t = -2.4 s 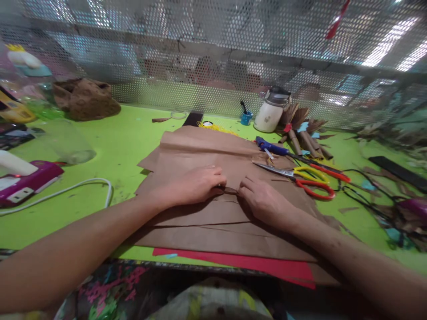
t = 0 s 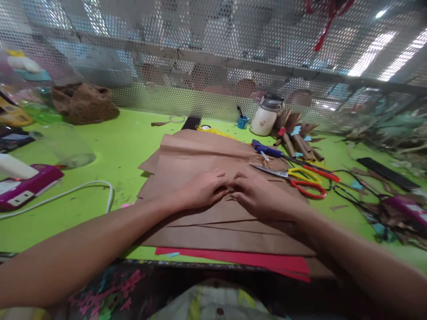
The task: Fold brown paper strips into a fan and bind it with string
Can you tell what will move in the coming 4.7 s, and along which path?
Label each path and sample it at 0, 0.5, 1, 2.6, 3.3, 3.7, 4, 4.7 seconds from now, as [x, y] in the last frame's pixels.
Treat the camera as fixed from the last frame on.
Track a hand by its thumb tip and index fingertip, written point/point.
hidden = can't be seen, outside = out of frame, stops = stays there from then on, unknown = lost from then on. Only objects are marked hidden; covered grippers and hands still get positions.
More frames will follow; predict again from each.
pleated brown paper strip: [229, 190] [222, 194] [226, 193] [234, 185] [234, 182] [235, 180] [233, 184] [238, 166]
left hand: [231, 191]/[226, 192] [232, 183]/[234, 201] [236, 188]/[234, 199] unknown
right hand: [235, 191]/[234, 193] [241, 197]/[235, 195] [239, 194]/[230, 190] [243, 186]/[236, 187] [248, 182]/[244, 186] [249, 180]/[246, 183] [246, 186]/[238, 186] [251, 178]/[246, 177]

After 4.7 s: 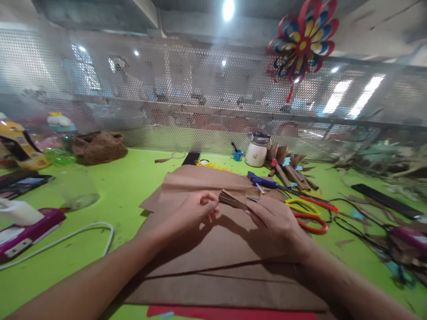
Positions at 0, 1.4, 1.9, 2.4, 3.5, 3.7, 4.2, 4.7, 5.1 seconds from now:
pleated brown paper strip: [236, 202] [235, 241] [243, 253] [239, 239] [241, 252] [244, 244] [243, 245] [248, 202] [231, 213]
right hand: [250, 214]/[245, 213] [240, 215]/[237, 220] [244, 217]/[243, 227] [242, 215]/[244, 220] [241, 213]/[249, 229] [245, 205]/[254, 222] [242, 220]/[239, 217] [262, 230]/[248, 219] [246, 246]/[231, 238]

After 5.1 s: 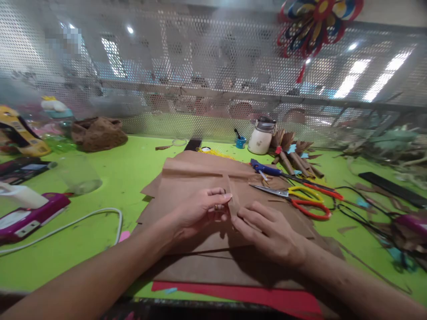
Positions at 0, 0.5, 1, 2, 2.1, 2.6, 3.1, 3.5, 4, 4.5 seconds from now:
pleated brown paper strip: [232, 199] [226, 190] [222, 185] [204, 160] [203, 162] [208, 164] stops
scissors with yellow and orange handles: [294, 197] [294, 197] [290, 194] [267, 201] [262, 202] [258, 205] [260, 208] stops
left hand: [234, 197]/[234, 201] [228, 188]/[226, 184] [225, 183]/[223, 179] [201, 158]/[197, 152] [202, 160]/[196, 156] [206, 164]/[202, 155] [206, 164]/[202, 154] [207, 164]/[202, 153] [207, 164]/[204, 150] [206, 164]/[202, 148]
right hand: [246, 231]/[231, 223] [261, 209]/[251, 206] [298, 198]/[294, 196] [261, 211]/[253, 191] [254, 214]/[249, 193] [250, 218]/[250, 201] [250, 221]/[249, 204] [250, 222]/[251, 210] stops

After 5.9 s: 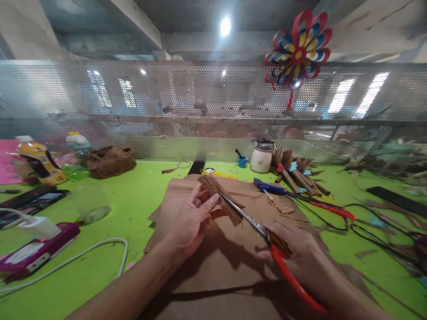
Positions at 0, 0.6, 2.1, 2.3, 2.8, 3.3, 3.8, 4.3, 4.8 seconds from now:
pleated brown paper strip: [222, 198] [223, 201] [233, 214] [236, 217] [237, 219] [232, 216] [219, 210] [224, 214] [230, 220]
scissors with yellow and orange handles: [269, 239] [266, 238] [266, 241] [266, 241] [267, 242] [272, 227] [270, 223] stops
left hand: [220, 197]/[218, 182] [221, 199]/[214, 183] [232, 211]/[227, 195] [234, 214]/[229, 195] [235, 215]/[232, 196] [230, 210]/[231, 197] [220, 204]/[217, 204] [224, 208]/[223, 208] [229, 212]/[230, 209]
right hand: [258, 250]/[262, 240] [257, 251]/[262, 247] [258, 251]/[254, 237] [257, 250]/[256, 239] [258, 252]/[256, 243] [265, 231]/[265, 224] [271, 228]/[268, 224] [269, 254]/[271, 260] unknown

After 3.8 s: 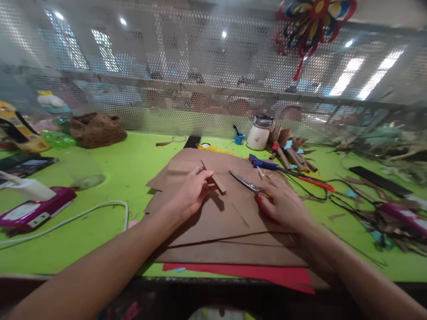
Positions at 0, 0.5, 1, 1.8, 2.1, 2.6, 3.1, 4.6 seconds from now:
pleated brown paper strip: [213, 179] [218, 183] [224, 186] [223, 183] [222, 184] [226, 185] [223, 182] [220, 185]
left hand: [215, 173]/[212, 173] [218, 177]/[218, 177] [223, 179]/[224, 177] [229, 182]/[233, 182] [227, 181]/[232, 180] [227, 181]/[231, 180] [228, 182]/[232, 180] [229, 185]/[225, 188]
right hand: [260, 195]/[257, 192] [256, 214]/[257, 220] unknown

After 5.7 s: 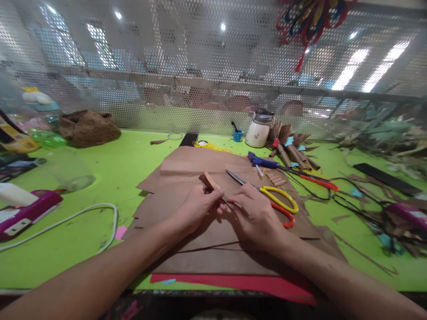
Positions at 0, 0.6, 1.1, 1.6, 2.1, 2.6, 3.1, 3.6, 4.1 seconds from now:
pleated brown paper strip: [215, 190] [216, 192] [216, 189] [223, 187] [227, 189] [237, 199] [236, 201] [234, 204] [231, 200]
right hand: [229, 208]/[226, 211] [227, 210]/[231, 217] [225, 207]/[226, 213] [222, 206]/[221, 215] [233, 190]/[235, 199] [236, 186]/[237, 190] [237, 186]/[240, 192] [238, 186]/[233, 185] [241, 189]/[234, 182]

